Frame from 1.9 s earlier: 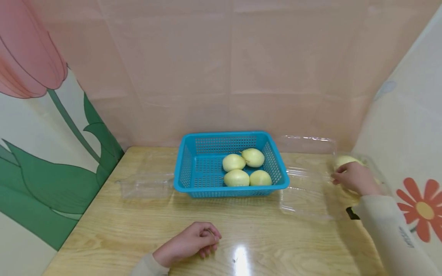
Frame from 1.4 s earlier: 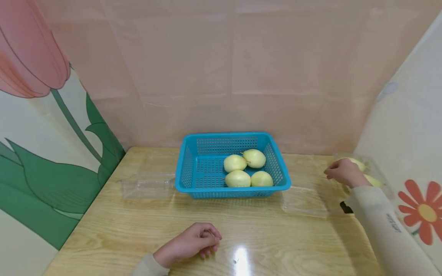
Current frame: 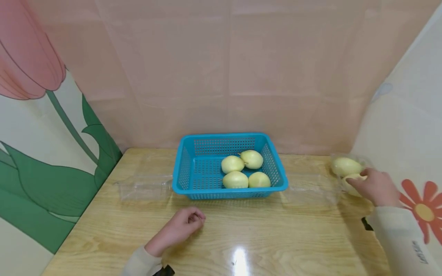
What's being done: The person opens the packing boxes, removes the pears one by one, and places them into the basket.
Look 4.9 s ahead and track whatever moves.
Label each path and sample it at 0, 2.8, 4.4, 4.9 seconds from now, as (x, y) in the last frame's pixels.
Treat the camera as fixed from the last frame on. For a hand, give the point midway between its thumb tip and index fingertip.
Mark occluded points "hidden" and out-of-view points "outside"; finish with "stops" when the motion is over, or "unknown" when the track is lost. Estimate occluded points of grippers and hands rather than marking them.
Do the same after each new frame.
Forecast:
clear plastic clamshell box: (352, 176) (370, 211) (369, 244) hidden
pale yellow pear: (346, 167) (353, 203) (351, 241) hidden
pale yellow pear: (354, 183) (383, 222) (387, 252) hidden
left hand: (212, 221) (210, 220) (192, 194) (192, 194)
right hand: (364, 179) (399, 216) (407, 247) unknown

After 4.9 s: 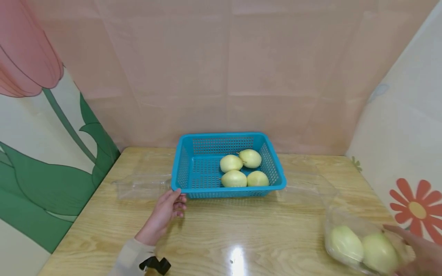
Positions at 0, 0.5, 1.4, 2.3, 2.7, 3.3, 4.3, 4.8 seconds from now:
clear plastic clamshell box: hidden hidden (269, 233) (232, 221) (230, 221) (232, 219) (237, 218) (240, 218)
pale yellow pear: hidden hidden (255, 237) (219, 222) (224, 219) stops
pale yellow pear: hidden hidden (284, 235) (244, 219) (254, 218) stops
left hand: (191, 193) (191, 193) (191, 193) (200, 207) (208, 237) (214, 244) (217, 241) (220, 241)

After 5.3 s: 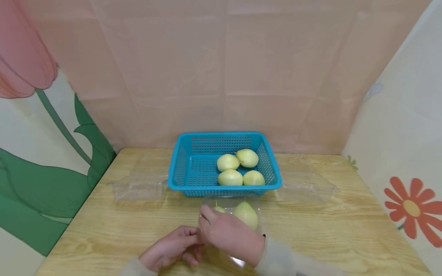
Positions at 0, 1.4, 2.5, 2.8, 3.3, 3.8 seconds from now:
pale yellow pear: (220, 211) (215, 225) (215, 225) (215, 227) (223, 188) (216, 148)
left hand: (214, 242) (212, 241) (213, 242) (212, 243) (213, 234) (213, 229)
right hand: (217, 224) (223, 225) (221, 226) (221, 228) (227, 183) (221, 145)

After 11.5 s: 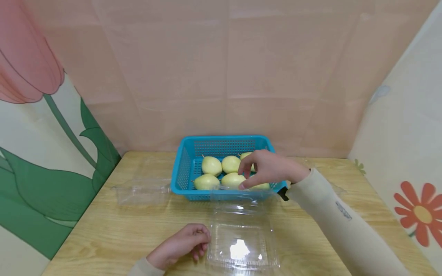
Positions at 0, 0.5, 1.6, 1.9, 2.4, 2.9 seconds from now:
clear plastic clamshell box: hidden (244, 231) (250, 230) (261, 231) (275, 232) (299, 231)

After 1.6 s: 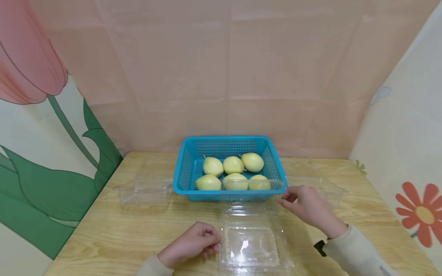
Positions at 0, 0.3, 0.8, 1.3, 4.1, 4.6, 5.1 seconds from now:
clear plastic clamshell box: (252, 230) (263, 231) (277, 232) (300, 231) (367, 227) (371, 231) (375, 236)
left hand: (229, 242) (231, 243) (232, 245) (230, 245) (233, 251) (233, 251) unknown
right hand: (290, 203) (297, 204) (308, 199) (335, 195) (369, 212) unknown

